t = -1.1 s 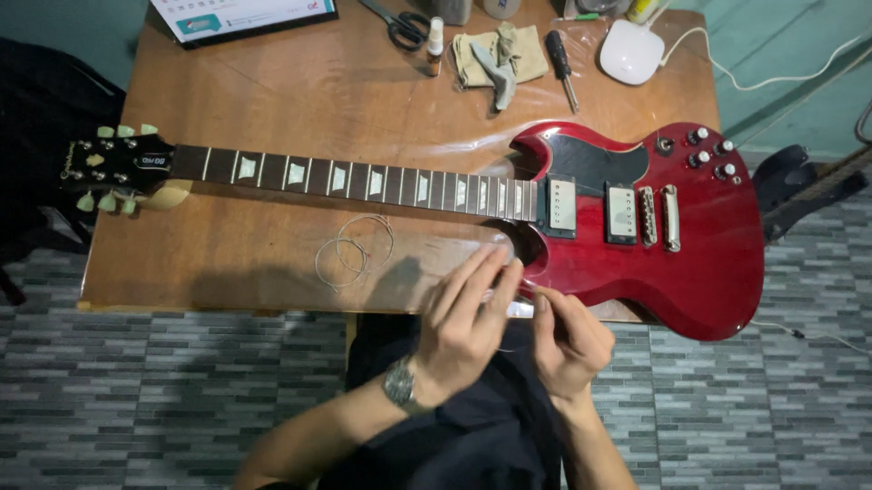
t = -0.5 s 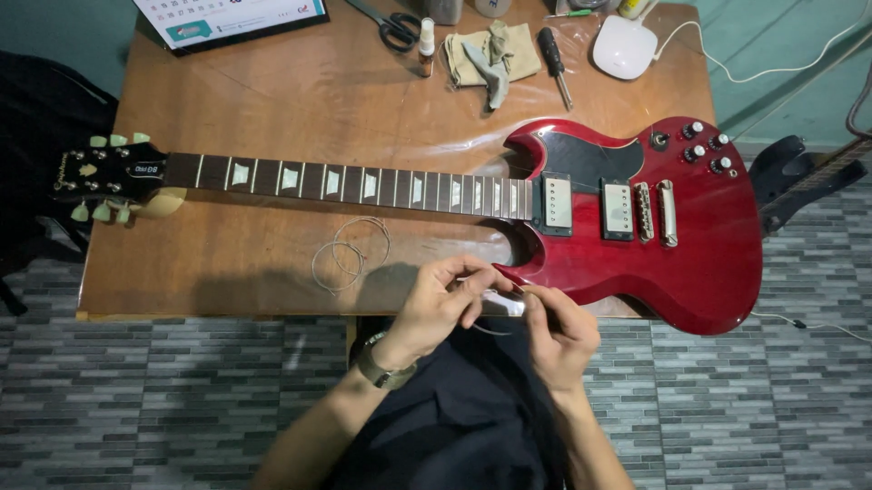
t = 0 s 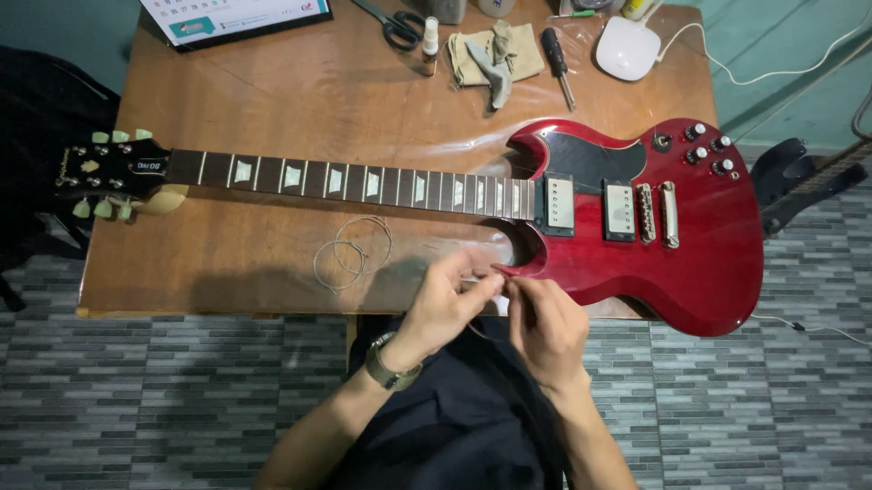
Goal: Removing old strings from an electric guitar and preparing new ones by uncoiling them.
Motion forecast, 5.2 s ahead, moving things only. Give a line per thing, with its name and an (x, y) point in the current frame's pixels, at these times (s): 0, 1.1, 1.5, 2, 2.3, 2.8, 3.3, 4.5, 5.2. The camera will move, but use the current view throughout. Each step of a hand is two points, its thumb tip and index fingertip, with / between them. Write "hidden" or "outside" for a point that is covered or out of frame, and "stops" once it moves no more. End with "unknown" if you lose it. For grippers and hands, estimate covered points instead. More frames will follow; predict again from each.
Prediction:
coiled guitar string: (496, 308) (505, 312) (505, 313) (517, 315) (510, 315) (506, 302) (505, 318) (501, 316) (498, 323)
left hand: (501, 280)/(496, 263) (502, 302)/(513, 300) (499, 272)/(505, 301) (515, 304)/(515, 289) (506, 309)/(515, 315) (494, 294)/(485, 265) (494, 296)/(502, 287) (500, 295)/(507, 289) (500, 302)/(509, 301)
right hand: (513, 282)/(507, 277) (525, 299)/(516, 300) (520, 292)/(517, 287) (533, 287)/(527, 286) (527, 287)/(522, 285) (532, 286)/(530, 282) (521, 284)/(506, 283) (519, 300)/(509, 298) (518, 302)/(513, 295)

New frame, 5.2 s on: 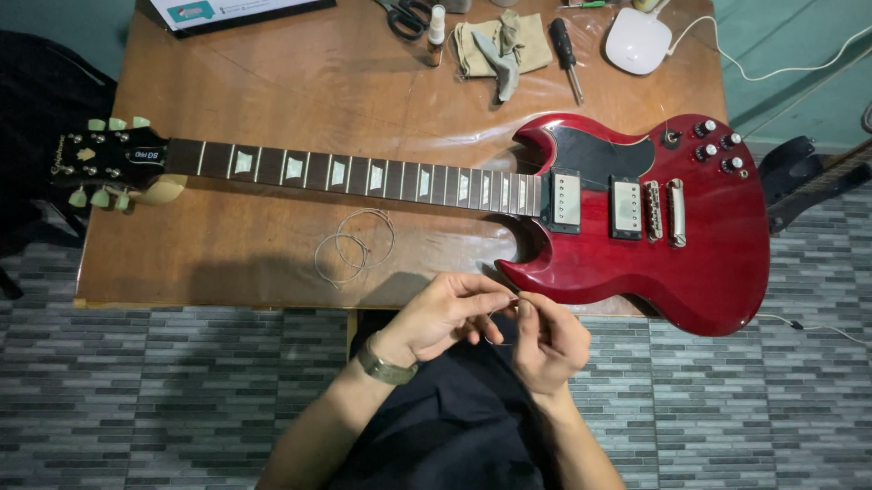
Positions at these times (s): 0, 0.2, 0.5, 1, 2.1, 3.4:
left hand: (507, 300)/(515, 299) (500, 319)/(513, 312) (492, 341)/(501, 331) (498, 308)/(497, 299) (503, 303)/(511, 297) (502, 307)/(505, 301)
right hand: (524, 300)/(520, 293) (516, 300)/(508, 291) (504, 308)/(490, 311) (522, 302)/(512, 298) stops

